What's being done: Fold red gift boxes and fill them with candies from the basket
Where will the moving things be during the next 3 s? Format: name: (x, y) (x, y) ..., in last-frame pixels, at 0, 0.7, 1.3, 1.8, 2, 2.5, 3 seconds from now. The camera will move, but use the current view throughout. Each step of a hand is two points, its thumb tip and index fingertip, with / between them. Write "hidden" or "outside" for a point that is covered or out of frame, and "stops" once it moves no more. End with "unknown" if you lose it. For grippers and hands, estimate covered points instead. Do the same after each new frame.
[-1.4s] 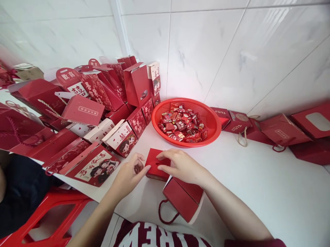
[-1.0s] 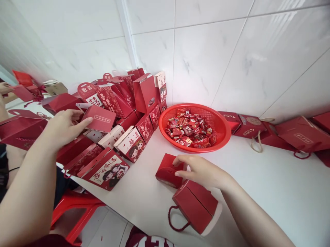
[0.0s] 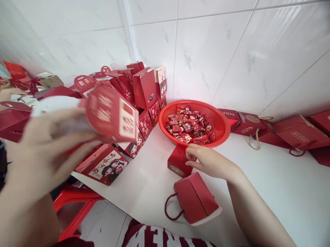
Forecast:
red double-happiness gift box: (119, 133) (156, 165) (159, 164) (108, 139) (93, 110) (102, 111) (103, 106)
right hand: (189, 161)/(194, 163) (192, 154)/(191, 155) (189, 154)/(188, 156) (194, 150)/(193, 151) (195, 151)/(193, 152) (195, 147)/(194, 149) (199, 149)/(197, 149)

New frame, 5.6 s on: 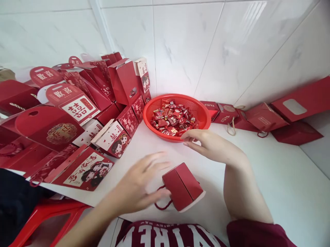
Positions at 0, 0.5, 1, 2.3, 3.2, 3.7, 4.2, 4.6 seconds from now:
red gift box with rope handle: (183, 187) (161, 163) (153, 166) outside (42, 152) stops
left hand: (164, 192)/(172, 164) (157, 163)/(159, 147) (154, 179)/(145, 152) (3, 162)/outside unknown
right hand: (187, 142)/(182, 143) (180, 147)/(177, 148) (158, 179)/(149, 147) (174, 144)/(171, 123) (180, 137)/(175, 120) (199, 120)/(193, 120) (189, 126)/(184, 127) (200, 105)/(196, 102)

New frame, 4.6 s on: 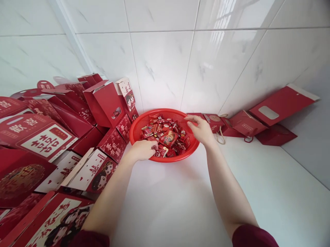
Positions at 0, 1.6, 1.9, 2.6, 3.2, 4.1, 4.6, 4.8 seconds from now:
tall red gift bag with oval window: (281, 106) (279, 103) (281, 100) (289, 90) (188, 218) (175, 198) (166, 186) (165, 183)
left hand: (152, 150)/(156, 151) (157, 146)/(156, 146) (157, 147)/(157, 146) (157, 142)/(158, 141) (163, 197)/(172, 193) (170, 176)/(160, 185) (165, 164)/(164, 170) (164, 162)/(168, 159)
right hand: (190, 122)/(186, 119) (284, 102)/(297, 99) unknown

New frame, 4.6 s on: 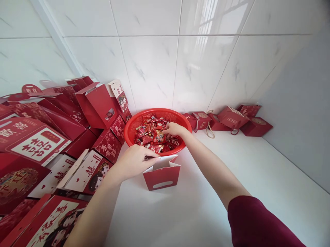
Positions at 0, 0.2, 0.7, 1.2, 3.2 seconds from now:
orange-red snack packet: (158, 136) (157, 137) (151, 123) (154, 132) hidden
left hand: (160, 157)/(159, 163) (158, 155)/(162, 152) (151, 126)/(152, 123) (154, 135)/(156, 132) (160, 158)/(153, 165)
right hand: (162, 132)/(165, 134) (162, 134)/(165, 134) (168, 129)/(172, 128) (162, 135)/(164, 136) unknown

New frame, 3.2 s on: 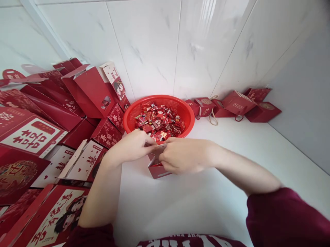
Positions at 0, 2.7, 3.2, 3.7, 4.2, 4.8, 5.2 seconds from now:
red candy packet with white heart label: hidden (167, 123) (166, 123) (167, 120) (173, 125) (166, 130) (169, 132)

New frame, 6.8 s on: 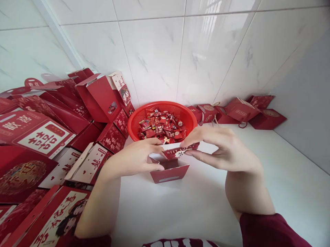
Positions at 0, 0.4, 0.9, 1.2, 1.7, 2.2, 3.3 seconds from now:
tall red gift bag with oval window: (169, 167) (169, 169) (169, 165) (168, 165) (168, 165) (168, 165) (172, 177)
red candy packet with white heart label: (179, 151) (170, 170) hidden hidden hidden hidden (169, 174)
small red wrapped candy: hidden hidden hidden hidden hidden (175, 133) (193, 141)
left hand: (164, 167)/(167, 161) (167, 181)/(173, 163) (164, 164)/(170, 157) (152, 132)/(153, 131) (154, 133)/(153, 135) (154, 133)/(153, 134) (166, 189)/(176, 168)
right hand: (191, 152)/(181, 148) (182, 163)/(172, 166) (195, 120)/(188, 123) (183, 123)/(178, 127) (180, 142)/(172, 127) (178, 140)/(175, 138) (205, 135)/(198, 132)

